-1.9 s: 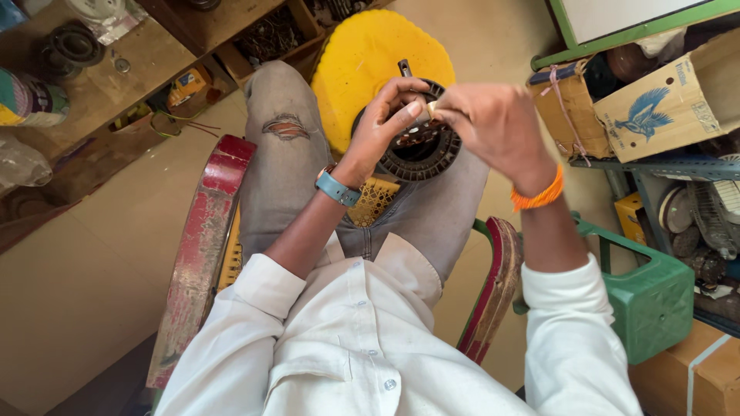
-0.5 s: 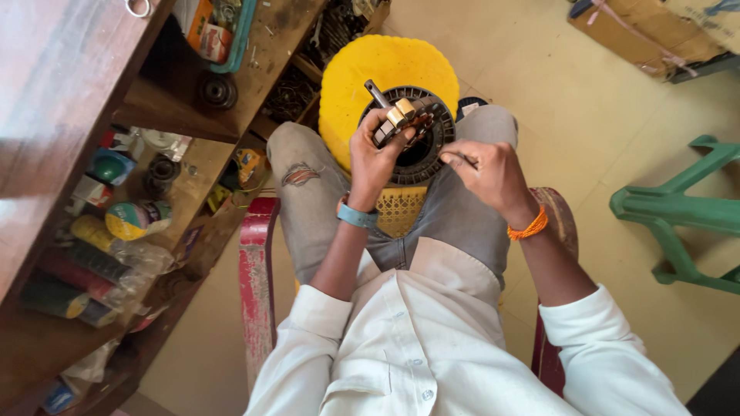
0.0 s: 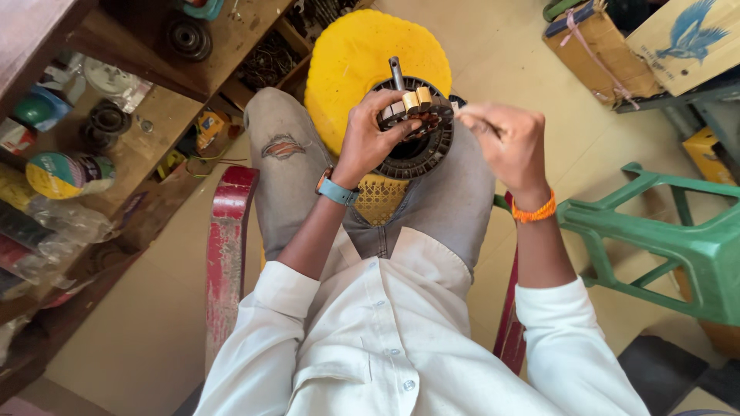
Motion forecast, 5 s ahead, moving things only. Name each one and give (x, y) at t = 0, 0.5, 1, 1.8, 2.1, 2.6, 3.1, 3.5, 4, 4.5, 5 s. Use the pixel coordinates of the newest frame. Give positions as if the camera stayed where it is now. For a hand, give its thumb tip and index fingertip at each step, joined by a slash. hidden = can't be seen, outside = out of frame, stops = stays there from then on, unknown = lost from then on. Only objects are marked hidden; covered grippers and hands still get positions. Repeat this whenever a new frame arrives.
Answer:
thin wire-winding guide tube: (486, 124) (451, 80) (427, 53) (440, 106) (455, 110) (477, 117) (434, 72) (435, 95) (436, 127) (499, 125) hidden
left hand: (416, 125)/(407, 98) (412, 120)/(401, 93) (411, 115)/(402, 88) (392, 97)/(389, 90) (413, 122)/(404, 93) (415, 130)/(410, 97) (414, 132)/(409, 98) (348, 68)/(371, 50) (400, 114)/(397, 94) (422, 132)/(415, 101) (423, 129)/(411, 96)
right hand: (466, 116)/(464, 111) (429, 75)/(430, 73) (410, 59)/(414, 54) (418, 103)/(427, 102) (411, 151)/(413, 152) (461, 109)/(464, 105) (422, 78)/(419, 74) (386, 67)/(386, 59) (416, 131)/(419, 126) (478, 119)/(483, 115) (421, 78)/(421, 74)

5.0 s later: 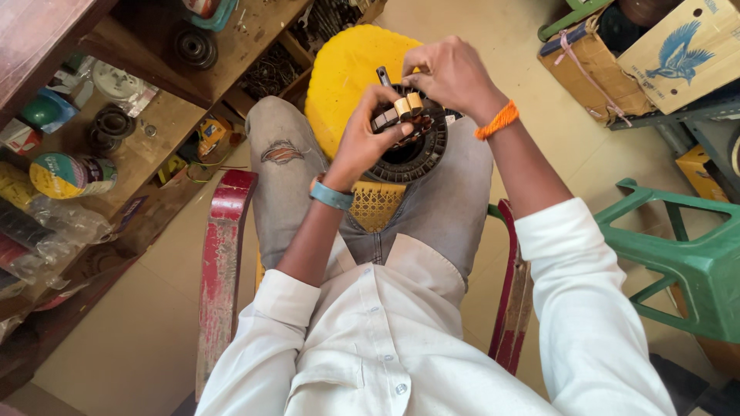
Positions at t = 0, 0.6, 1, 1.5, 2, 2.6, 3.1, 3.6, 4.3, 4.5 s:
ceiling fan stator with metal shaft: (405, 114) (398, 112) (407, 107) (403, 116) (398, 106) (393, 102) (397, 103) (412, 109) (408, 107) (405, 110)
thin wire-winding guide tube: hidden hidden hidden (459, 114) hidden hidden (433, 132) (480, 137) (454, 169) (465, 147)
left hand: (410, 127)/(399, 95) (383, 97)/(393, 89) (411, 119)/(399, 95) (408, 131)/(402, 103) (374, 92)/(378, 72) (382, 94)/(383, 80) (393, 112)/(390, 94) (419, 126)/(404, 104) (418, 126)/(403, 98) (412, 124)/(397, 99)
right hand: (410, 78)/(410, 74) (403, 92)/(402, 86) (416, 153)/(420, 154) (443, 105)/(445, 103) (412, 75)/(408, 73) (394, 78)/(396, 69) (412, 126)/(418, 129) (461, 132)/(463, 130) (433, 164)/(436, 162) (446, 139)/(449, 137)

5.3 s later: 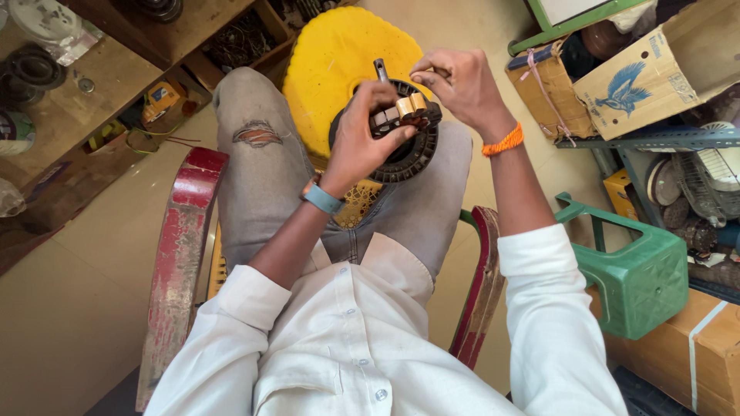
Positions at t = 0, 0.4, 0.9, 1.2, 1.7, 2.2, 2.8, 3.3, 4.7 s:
thin wire-winding guide tube: (437, 73) (432, 105) (425, 148) (434, 139) (449, 124) (464, 109) hidden hidden hidden
left hand: (412, 126)/(389, 85) (371, 81)/(385, 72) (397, 124)/(394, 107) (393, 124)/(394, 112) (416, 139)/(407, 104) (414, 142)/(413, 109) (360, 74)/(377, 53) (393, 110)/(399, 101) (374, 85)/(388, 69)
right hand: (415, 75)/(416, 70) (394, 76)/(395, 69) (410, 141)/(417, 141) (428, 131)/(432, 135) (428, 174)/(430, 174) (446, 105)/(448, 100) (395, 76)/(395, 70) (416, 143)/(418, 138) (405, 82)/(407, 77)

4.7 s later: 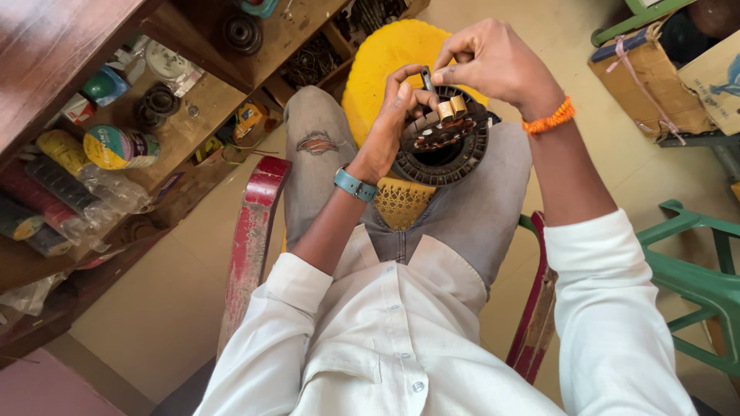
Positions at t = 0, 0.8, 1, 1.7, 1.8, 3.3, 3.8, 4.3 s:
thin wire-winding guide tube: hidden (481, 150) (487, 152) (509, 162) (513, 148) hidden (499, 135) (463, 82)
left hand: (406, 83)/(423, 67) (426, 119)/(436, 107) (428, 120)/(439, 114) (449, 139)/(439, 112) (446, 138)/(436, 114) (428, 122)/(427, 107) (440, 139)/(431, 113) (444, 135)/(433, 101)
right hand: (440, 78)/(443, 73) (462, 149)/(462, 147) (463, 150)/(462, 148) (494, 152)/(489, 144) (502, 142)/(496, 133) (443, 152)/(445, 155) (482, 128)/(481, 126) (451, 86)/(449, 81)

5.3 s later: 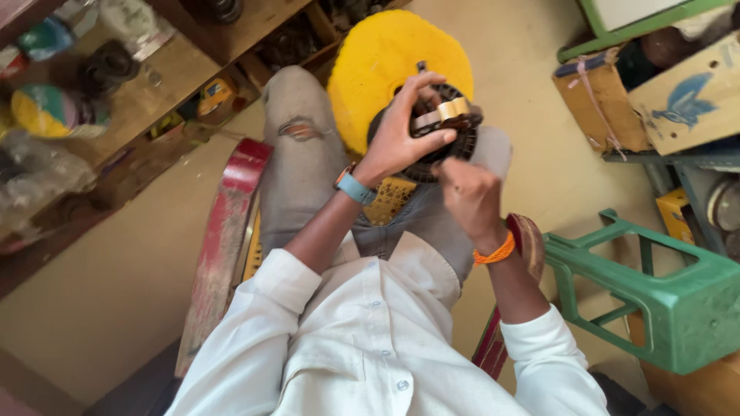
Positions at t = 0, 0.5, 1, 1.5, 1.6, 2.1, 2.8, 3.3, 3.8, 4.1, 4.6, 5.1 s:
ceiling fan stator with metal shaft: (444, 117) (450, 125) (453, 112) (446, 117) (442, 116) (448, 123) (458, 106) (460, 96) (456, 83) (467, 86) (460, 80) (461, 80)
thin wire-winding guide tube: (495, 107) (508, 118) (502, 91) hidden hidden hidden (528, 145) (528, 138) (519, 136) (513, 135) (485, 132) (518, 110)
left hand: (448, 137)/(440, 86) (449, 141)/(445, 112) (456, 129)/(450, 104) (416, 78)/(424, 79) (414, 85)/(422, 81) (444, 125)/(439, 114) (458, 117)/(454, 92) (461, 111)/(455, 90) (460, 99)/(452, 77) (463, 103)/(461, 76) (455, 97)/(451, 74) (458, 97)/(454, 70)
right hand: (436, 167)/(439, 167) (495, 110)/(494, 107) (493, 85)/(489, 81) (444, 69)/(444, 60) (449, 79)/(450, 73) (447, 164)/(444, 162) (522, 140)/(517, 137) (518, 134)/(513, 115) (510, 120)/(518, 99) (491, 130)/(488, 117) (465, 128)/(461, 119) (496, 101)/(493, 93)

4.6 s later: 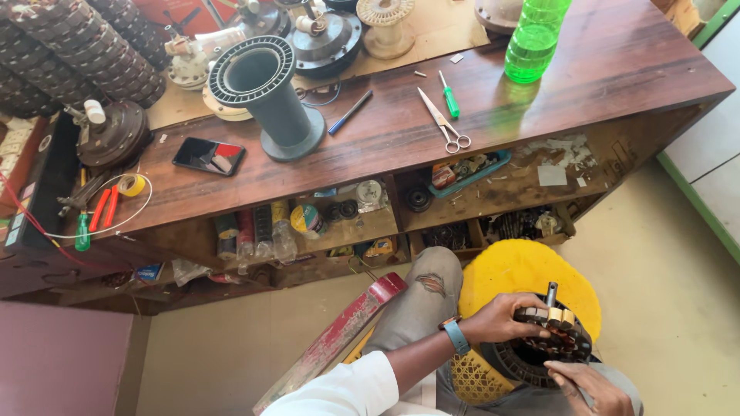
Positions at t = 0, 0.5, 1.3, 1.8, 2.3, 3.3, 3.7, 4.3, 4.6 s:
ceiling fan stator with metal shaft: (553, 324) (555, 324) (546, 327) (546, 335) (539, 325) (525, 327) (504, 313) (512, 335) (508, 331)
thin wire-winding guide tube: (580, 393) (625, 388) (611, 378) (628, 396) (612, 390) (586, 380) (588, 391) (591, 411) (579, 403)
left hand: (544, 336)/(546, 315) (547, 337)/(550, 314) (539, 340)/(545, 316) (541, 348)/(546, 320) (531, 337)/(532, 315) (521, 341)/(523, 317) (501, 330)/(502, 310) (508, 350)/(508, 327) (506, 346)/(507, 322)
right hand: (557, 376)/(554, 364) (598, 365)/(596, 355) (595, 363)/(594, 346) (603, 374)/(606, 358) unknown

